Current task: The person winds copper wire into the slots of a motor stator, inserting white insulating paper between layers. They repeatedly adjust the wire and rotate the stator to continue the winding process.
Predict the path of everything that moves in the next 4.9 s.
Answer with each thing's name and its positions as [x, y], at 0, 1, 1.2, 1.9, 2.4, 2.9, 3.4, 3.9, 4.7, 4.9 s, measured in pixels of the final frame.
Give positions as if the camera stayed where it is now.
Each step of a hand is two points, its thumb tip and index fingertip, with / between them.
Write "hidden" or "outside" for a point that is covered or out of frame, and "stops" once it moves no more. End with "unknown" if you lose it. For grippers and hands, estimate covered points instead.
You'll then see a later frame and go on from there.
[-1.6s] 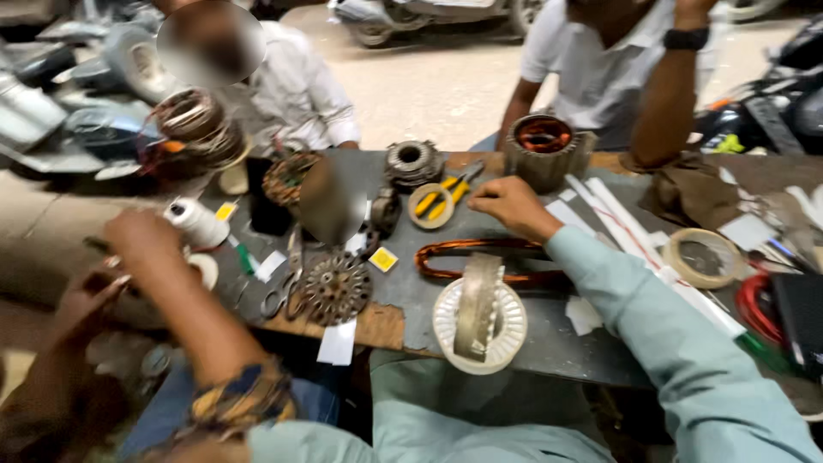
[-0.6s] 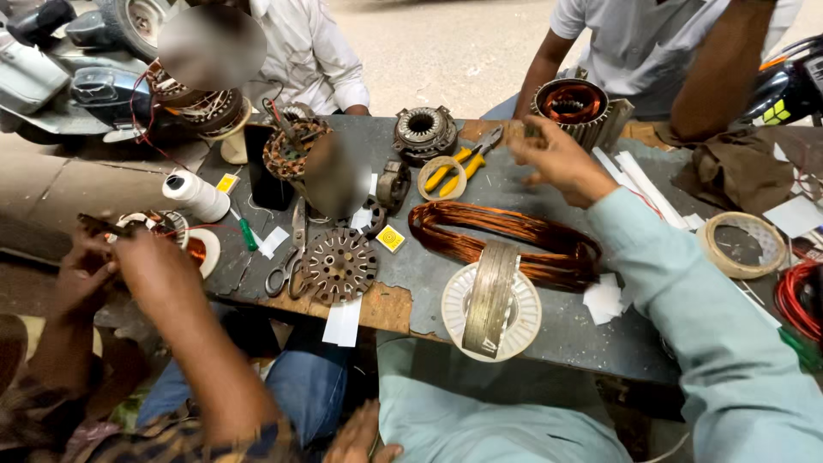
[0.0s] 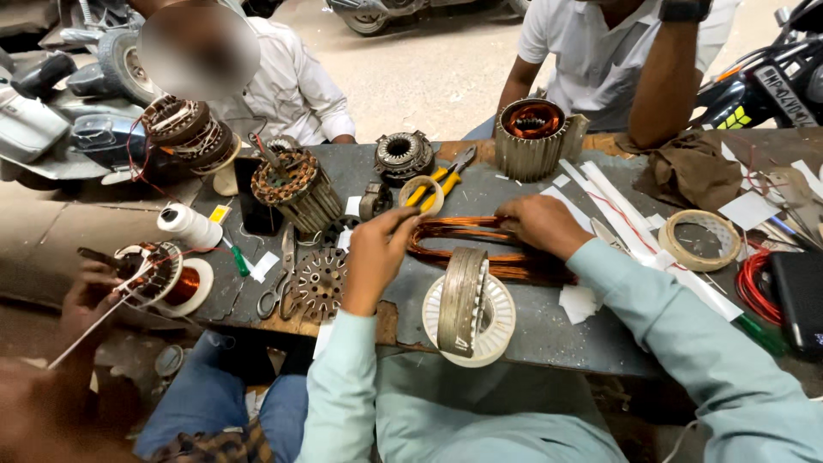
single thin copper wire coil: [465, 230] [462, 191] [452, 194] [364, 247] [311, 296] [436, 296] [521, 321] [528, 316] stops
left hand: [415, 222]/[413, 212] [364, 219]/[363, 196] [407, 216]/[371, 194] [443, 325]/[454, 213] [395, 320]/[402, 264] [413, 330]/[428, 263] [413, 335]/[426, 325] [413, 340]/[427, 328] [413, 321]/[418, 315] [413, 327]/[424, 317]
right hand: [504, 228]/[501, 216] [561, 113]/[554, 110] [534, 133]/[530, 124] [439, 299]/[429, 300] [509, 334]/[500, 317] [535, 348]/[539, 331] [607, 373]/[609, 348] [492, 344]/[490, 333] [473, 345]/[475, 331] [463, 340]/[460, 325]

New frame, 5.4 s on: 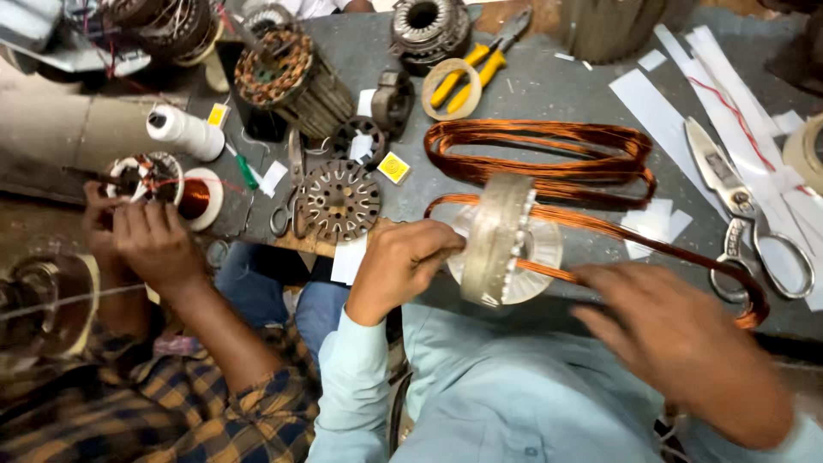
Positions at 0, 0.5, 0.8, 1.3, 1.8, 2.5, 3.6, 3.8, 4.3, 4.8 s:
steel stator with white slot liners: [498, 240] [480, 240] [476, 241] [480, 245] [476, 244] [488, 237] [476, 241] [476, 243] [483, 245] [512, 243]
single thin copper wire coil: [598, 251] [596, 252] [592, 255] [582, 260] [582, 258] [701, 291] [696, 275] [690, 276] [609, 264] [680, 260]
left hand: [455, 253]/[457, 243] [447, 254]/[458, 237] [439, 256]/[460, 237] [446, 259]/[462, 239] [433, 265]/[455, 251] [460, 212]/[472, 192] [464, 214]/[464, 200] [459, 211]/[458, 199] [479, 231]/[483, 208] [480, 233]/[494, 210]
right hand: [582, 313]/[587, 273] [537, 282]/[540, 267] [533, 285]/[541, 274] [533, 292]/[536, 279] [549, 294]/[532, 274] [564, 241]/[561, 221] [560, 230]/[552, 213] [568, 234]/[549, 213] [728, 280]/[696, 244] outside

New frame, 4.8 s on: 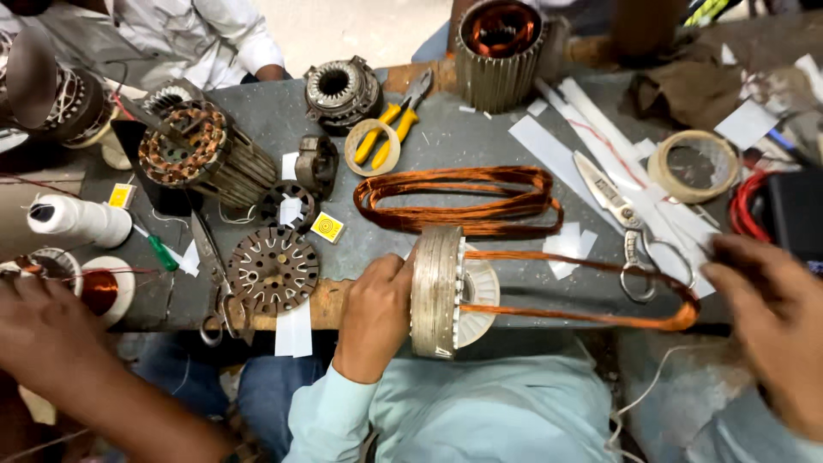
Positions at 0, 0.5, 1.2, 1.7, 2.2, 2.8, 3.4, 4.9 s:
steel stator with white slot liners: [437, 291] [437, 287] [440, 286] [448, 280] [460, 273] [451, 276] [429, 301] [415, 293]
single thin copper wire coil: [572, 286] [604, 296] [603, 271] [597, 262] [592, 267] [584, 284] [621, 343] [505, 293]
left hand: [406, 286]/[415, 263] [415, 277]/[417, 234] [417, 341]/[390, 270] [392, 310]/[390, 311] [412, 265]/[393, 225] [403, 277]/[396, 253] [415, 356]/[388, 266] [364, 294]/[360, 283]
right hand: [713, 276]/[713, 256] [474, 263]/[465, 242] [495, 289]/[477, 259] [495, 277]/[477, 253] [490, 280]/[471, 260] [491, 286]/[472, 266] [462, 321]/[466, 275] [468, 315]/[472, 299]

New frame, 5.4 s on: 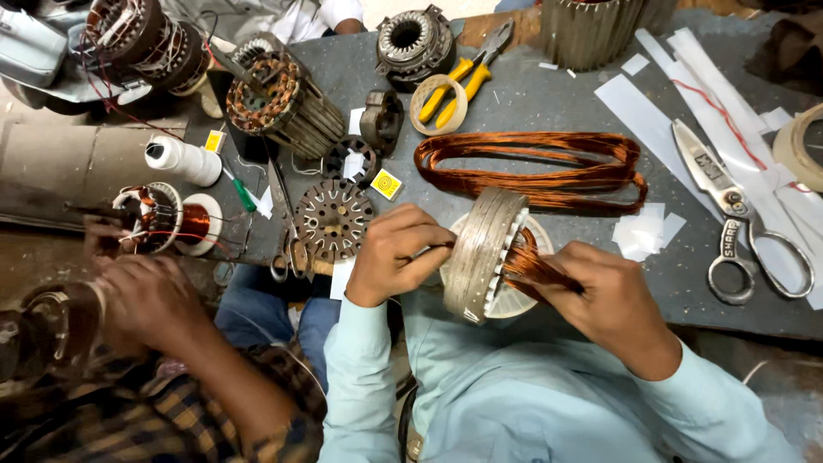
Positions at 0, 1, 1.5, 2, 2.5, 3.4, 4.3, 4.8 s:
single thin copper wire coil: [534, 264] [521, 265] [516, 262] [530, 272] [551, 280] [551, 280] [540, 264] [537, 279]
small white insulating paper piece: hidden hidden hidden hidden [615, 267] [554, 360] [516, 274] hidden
left hand: [446, 251]/[446, 238] [445, 256]/[456, 238] [447, 254]/[449, 239] [433, 278]/[429, 245] [493, 407]/[481, 394] [544, 366]/[548, 359] [453, 265]/[457, 245] [453, 268]/[457, 236]
right hand: [531, 284]/[534, 265] [523, 291]/[527, 267] [520, 281]/[528, 265] [584, 294]/[585, 254] [623, 326]/[633, 270] [566, 368]/[566, 355] [530, 283]/[538, 282] [588, 258]/[559, 247]

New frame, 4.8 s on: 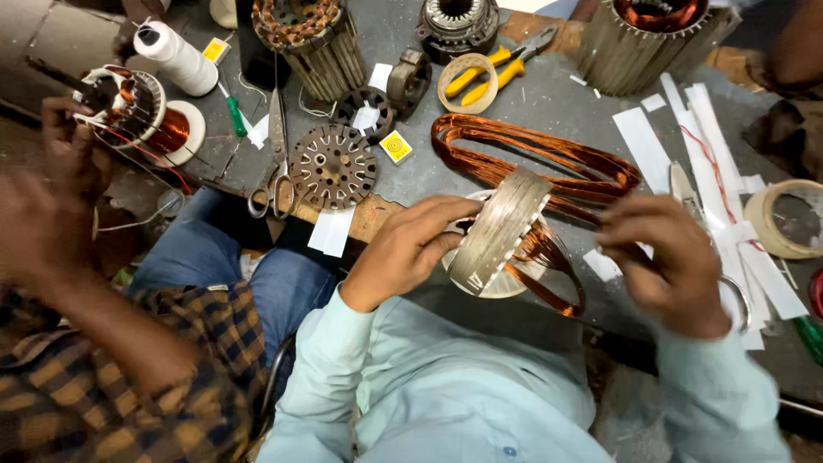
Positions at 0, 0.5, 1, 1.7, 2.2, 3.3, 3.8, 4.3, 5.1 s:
single thin copper wire coil: [543, 268] [540, 265] [539, 275] [532, 282] [538, 284] [560, 281] stops
small white insulating paper piece: hidden hidden hidden hidden hidden [602, 271] [587, 353] [814, 379] [511, 364]
left hand: [459, 241]/[472, 209] [452, 235]/[481, 213] [479, 242]/[498, 229] [467, 210]/[476, 193] [458, 215]/[479, 202] [396, 254]/[396, 235] [515, 422]/[510, 408] [488, 396]/[497, 388] [492, 366]/[499, 352]
right hand: [593, 258]/[572, 240] [555, 247]/[535, 225] [565, 261]/[564, 231] [530, 243]/[542, 227] [533, 247]/[544, 231] [589, 318]/[604, 286] [609, 363]/[611, 350] outside [588, 356]/[631, 304]

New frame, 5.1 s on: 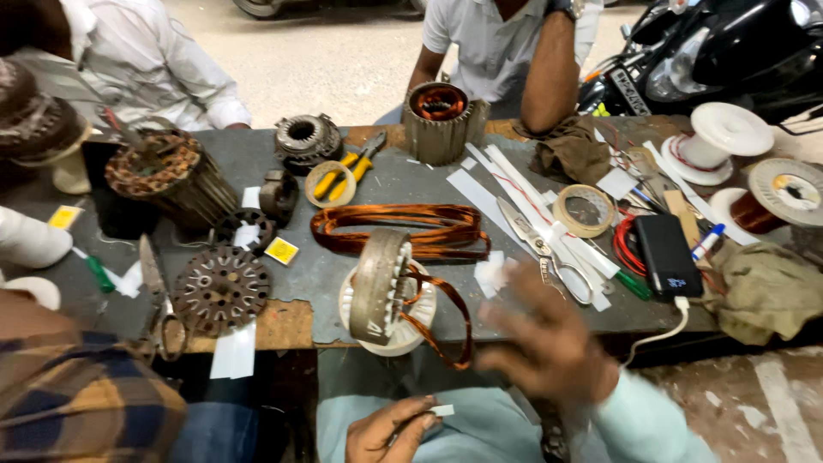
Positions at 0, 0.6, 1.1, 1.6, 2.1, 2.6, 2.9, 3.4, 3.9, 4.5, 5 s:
single thin copper wire coil: [437, 313] [437, 313] [437, 313] [437, 313] [422, 337] [425, 332] [424, 335] [425, 351] [429, 345] [421, 345] [422, 352]
small white insulating paper piece: [441, 410] [429, 400] [446, 401] [443, 403] [409, 275] [400, 284] hidden hidden hidden hidden hidden
left hand: [426, 420]/[427, 403] [432, 411]/[428, 395] [439, 415]/[439, 394] [429, 413]/[423, 405] [346, 288]/[346, 270] [348, 288]/[350, 273] [344, 291]/[350, 271] [384, 331]/[338, 280] [416, 326]/[354, 326] [315, 309]/[315, 301] [357, 302]/[365, 284]
right hand: [483, 364]/[491, 307] [464, 416]/[454, 391] [459, 411]/[460, 382] [462, 402]/[459, 391] [424, 294]/[423, 284] [420, 294]/[420, 284] [404, 286]/[421, 282] [434, 325]/[425, 301] [445, 323]/[437, 322] [431, 346]/[426, 318] [421, 326]/[415, 303]

